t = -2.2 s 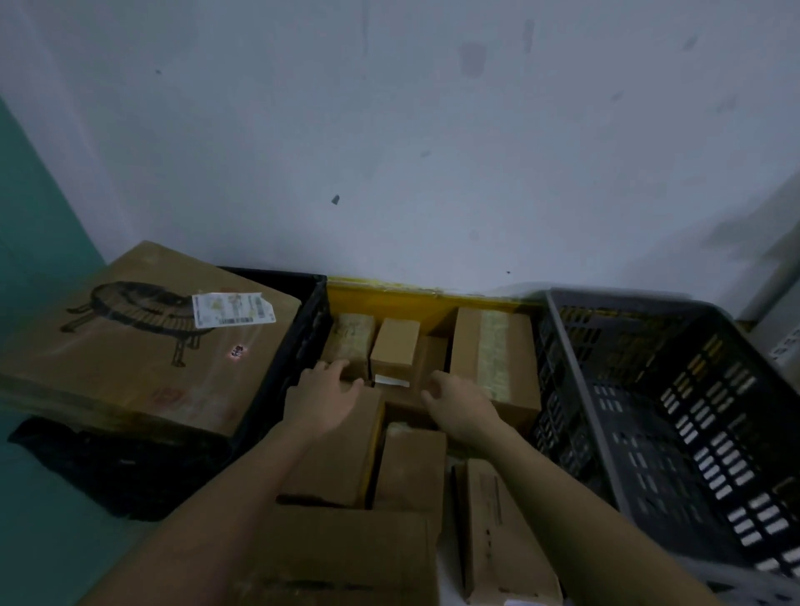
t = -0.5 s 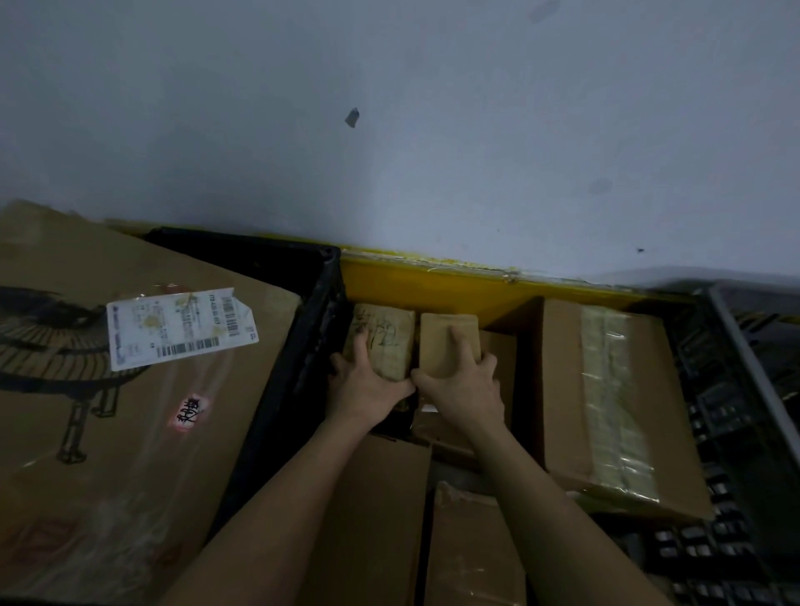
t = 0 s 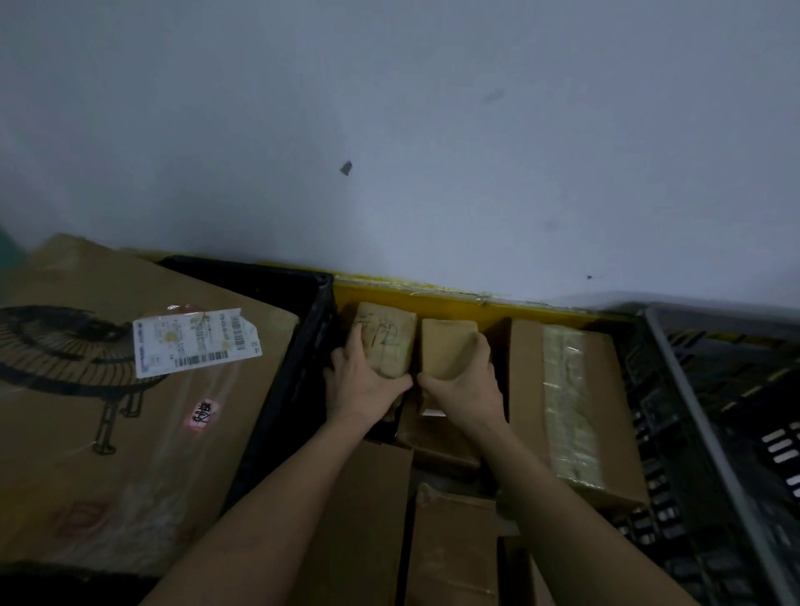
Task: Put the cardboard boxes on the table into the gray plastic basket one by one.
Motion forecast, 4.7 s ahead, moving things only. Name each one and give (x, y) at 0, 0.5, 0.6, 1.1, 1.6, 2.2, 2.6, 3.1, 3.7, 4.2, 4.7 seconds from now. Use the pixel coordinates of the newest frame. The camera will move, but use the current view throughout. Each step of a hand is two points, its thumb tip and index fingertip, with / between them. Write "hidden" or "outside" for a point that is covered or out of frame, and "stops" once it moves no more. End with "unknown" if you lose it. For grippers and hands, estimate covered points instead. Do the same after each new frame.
small cardboard box with handwritten white label: (448, 357) (493, 333) (501, 332) (571, 348) (777, 422) outside outside outside (562, 497) (469, 397) (483, 365)
small taped box with yellowish label and red stamp: (382, 344) (388, 303) (384, 302) (408, 299) (545, 331) (719, 514) (659, 500) (542, 477) (404, 481) (372, 389) (387, 351)
left hand: (414, 378)/(356, 323) (430, 340)/(345, 279) (427, 343)/(337, 279) (453, 367)/(339, 254) (613, 419)/(459, 267) (728, 536)/(740, 514) (625, 567)/(637, 508) (474, 586)/(513, 516) (342, 551)/(359, 491) (345, 382)/(371, 380) (372, 331)/(348, 337)
right hand: (417, 375)/(477, 330) (449, 349)/(529, 305) (456, 350)/(536, 304) (511, 361)/(625, 317) (721, 428)/outside outside outside outside/(783, 556) (635, 511)/(564, 496) (510, 387)/(476, 383) (490, 366)/(497, 366)

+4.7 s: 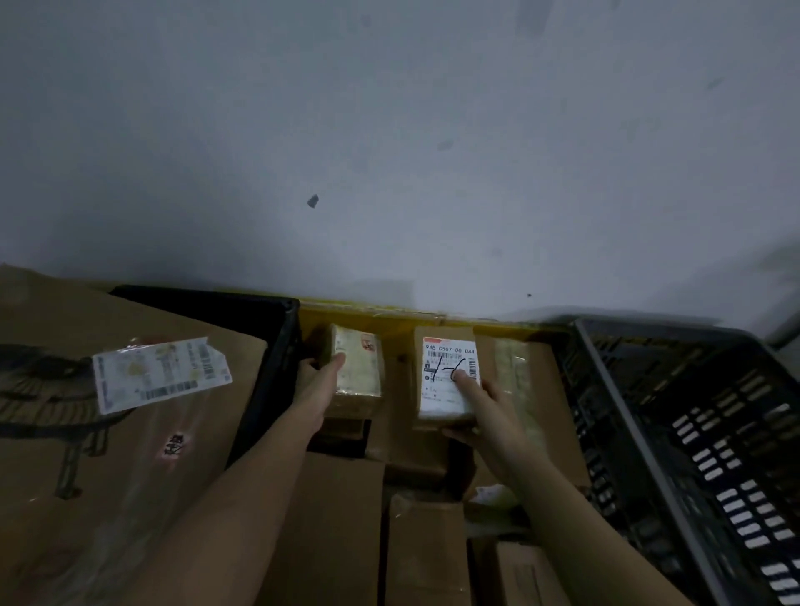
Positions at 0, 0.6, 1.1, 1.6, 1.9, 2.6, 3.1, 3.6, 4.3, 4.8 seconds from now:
small cardboard box with handwritten white label: (446, 377) (492, 357) (684, 358) (683, 407) (629, 429) (572, 408) (574, 409) (594, 419) (616, 423) (616, 423)
small taped box with yellowish label and red stamp: (354, 371) (339, 383) stops
left hand: (340, 353)/(316, 360) (413, 351)/(385, 328) (619, 383)/(577, 359) (650, 423)/(619, 363) (632, 427)/(615, 360) (626, 427)/(610, 357) (625, 426)/(609, 357) (625, 427)/(609, 359) (622, 378)/(571, 352) (448, 409)/(405, 386)
right hand: (453, 378)/(458, 378) (509, 356)/(505, 365) (708, 360)/(686, 373) (705, 403)/(678, 415) (641, 421)/(629, 430) (581, 410)/(581, 423) (575, 416)/(577, 423) (610, 418)/(604, 429) (653, 358)/(675, 382) (503, 383)/(517, 407)

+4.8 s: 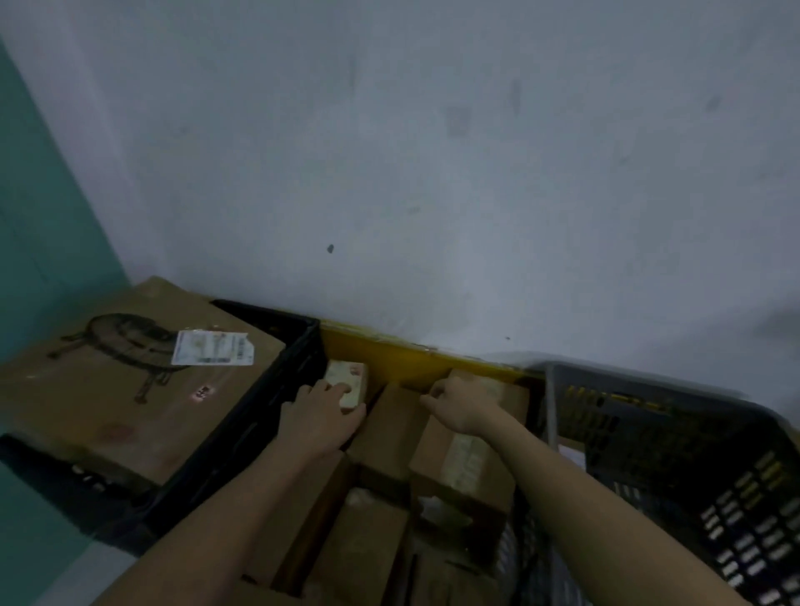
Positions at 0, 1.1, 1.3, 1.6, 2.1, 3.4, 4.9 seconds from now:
small taped box with yellowish label and red stamp: (345, 384) (338, 392) (342, 389) (353, 383) (373, 358) (637, 422) (580, 451)
left hand: (366, 402)/(350, 384) (321, 409)/(326, 395) (321, 402)/(323, 382) (322, 399)/(332, 382) (353, 372)/(340, 357) (566, 440)/(545, 421) (558, 486)/(549, 411)
right hand: (420, 393)/(433, 417) (349, 404)/(358, 406) (351, 397)/(362, 407) (365, 392)/(376, 402) (386, 379)/(406, 358) (675, 440)/(673, 442) (580, 458)/(595, 465)

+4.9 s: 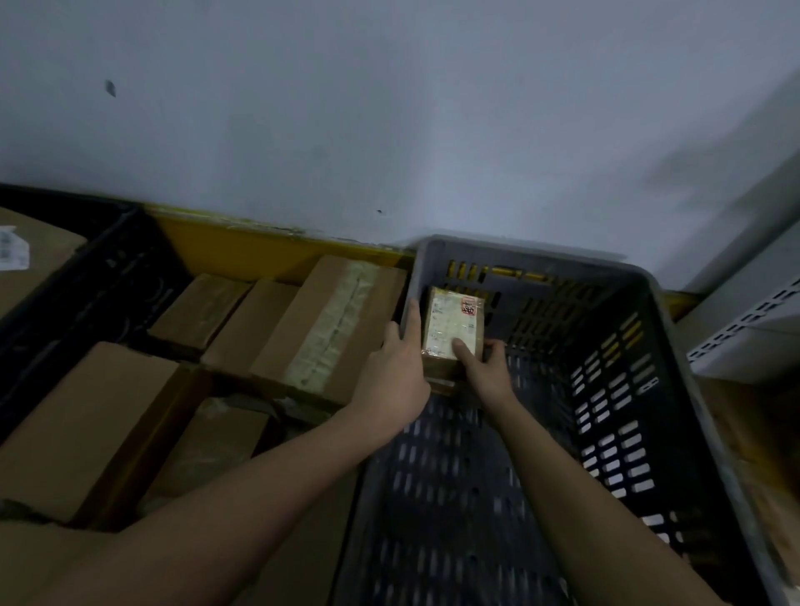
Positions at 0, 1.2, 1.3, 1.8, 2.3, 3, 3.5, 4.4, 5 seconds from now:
worn taped cardboard box with pale label: (199, 314) (199, 314) (199, 314) (199, 314) (189, 303) (188, 303) (196, 264) (285, 237) (390, 254)
left hand: (417, 372)/(410, 293) (424, 331)/(398, 290) (386, 318)/(369, 288) (138, 310)/(129, 295) (143, 310)/(137, 297) (145, 303)/(144, 291) (82, 238)/(92, 238) (243, 236)/(210, 199) (326, 235)/(322, 203)
right hand: (455, 339)/(473, 344) (478, 275)/(468, 293) (444, 255)/(437, 278) (199, 280)/(201, 296) (198, 319)/(190, 327) (191, 319)/(214, 306) (222, 267)/(228, 270) (367, 230)/(353, 234) (434, 274)/(452, 264)

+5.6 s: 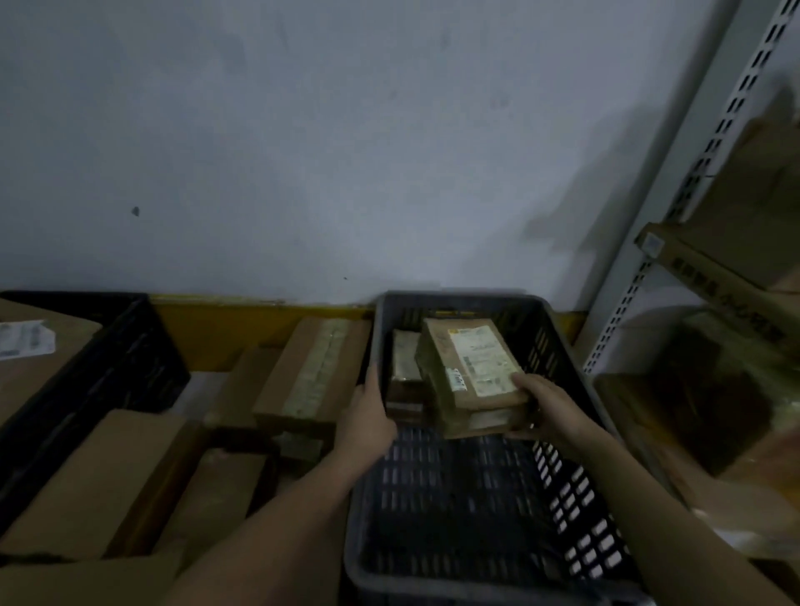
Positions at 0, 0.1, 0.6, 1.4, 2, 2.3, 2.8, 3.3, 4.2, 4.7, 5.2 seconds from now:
worn taped cardboard box with pale label: (472, 376) (480, 399) (469, 412) (474, 401) (462, 391) stops
medium cardboard box with white and blue label: (242, 391) (242, 391) (242, 391) (242, 391) (242, 391) (242, 391) (242, 391) (242, 391) (238, 382) (219, 359) (183, 312)
left hand: (399, 415)/(382, 352) (389, 417)/(376, 352) (398, 424)/(396, 360) (386, 398)/(376, 338) (384, 399)/(378, 338) (387, 398)/(378, 339) (321, 347)/(314, 338) (176, 370)/(172, 360) (207, 395)/(212, 399) (195, 345)/(195, 343) (161, 305)/(151, 309)
right hand: (511, 376)/(503, 382) (518, 392)/(510, 401) (493, 406)/(505, 415) (505, 400)/(499, 406) (485, 399)/(485, 405) (476, 398)/(493, 402) (389, 295)/(388, 320) (225, 334)/(237, 345) (248, 395)/(277, 375) (240, 338)/(263, 332) (225, 275)/(234, 274)

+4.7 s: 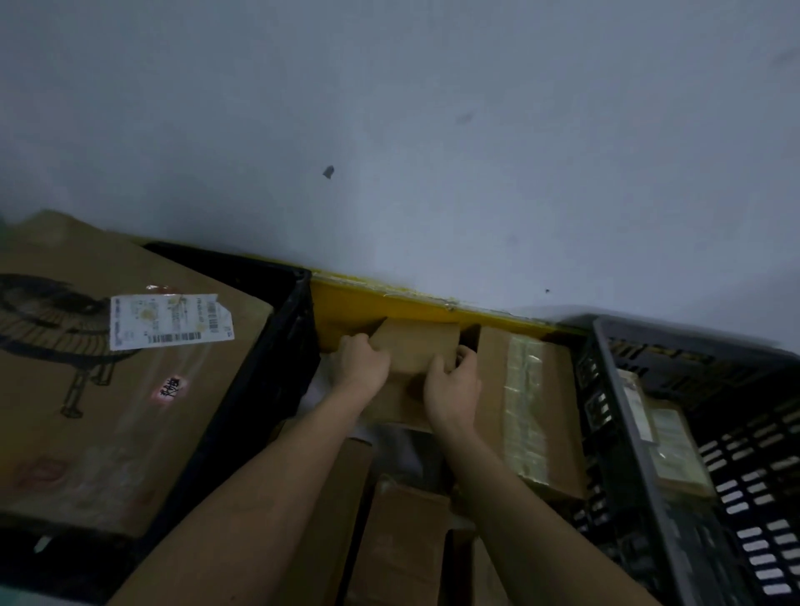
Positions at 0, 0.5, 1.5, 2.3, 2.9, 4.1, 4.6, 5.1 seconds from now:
medium cardboard box with white and blue label: (410, 372) (426, 331) (616, 371) (641, 396) (798, 422) (678, 590) (649, 567) (651, 559)
left hand: (378, 348)/(368, 340) (389, 314)/(356, 306) (651, 369)/(535, 344) (598, 390)/(557, 368) (697, 456)/(633, 409) (666, 530)/(638, 442) (655, 525)/(635, 439) (659, 527)/(633, 437)
right hand: (442, 353)/(457, 345) (502, 297)/(493, 289) (690, 408)/(659, 365) (719, 454)/(684, 439) outside outside (694, 579)/(670, 541) (692, 563)/(678, 551)

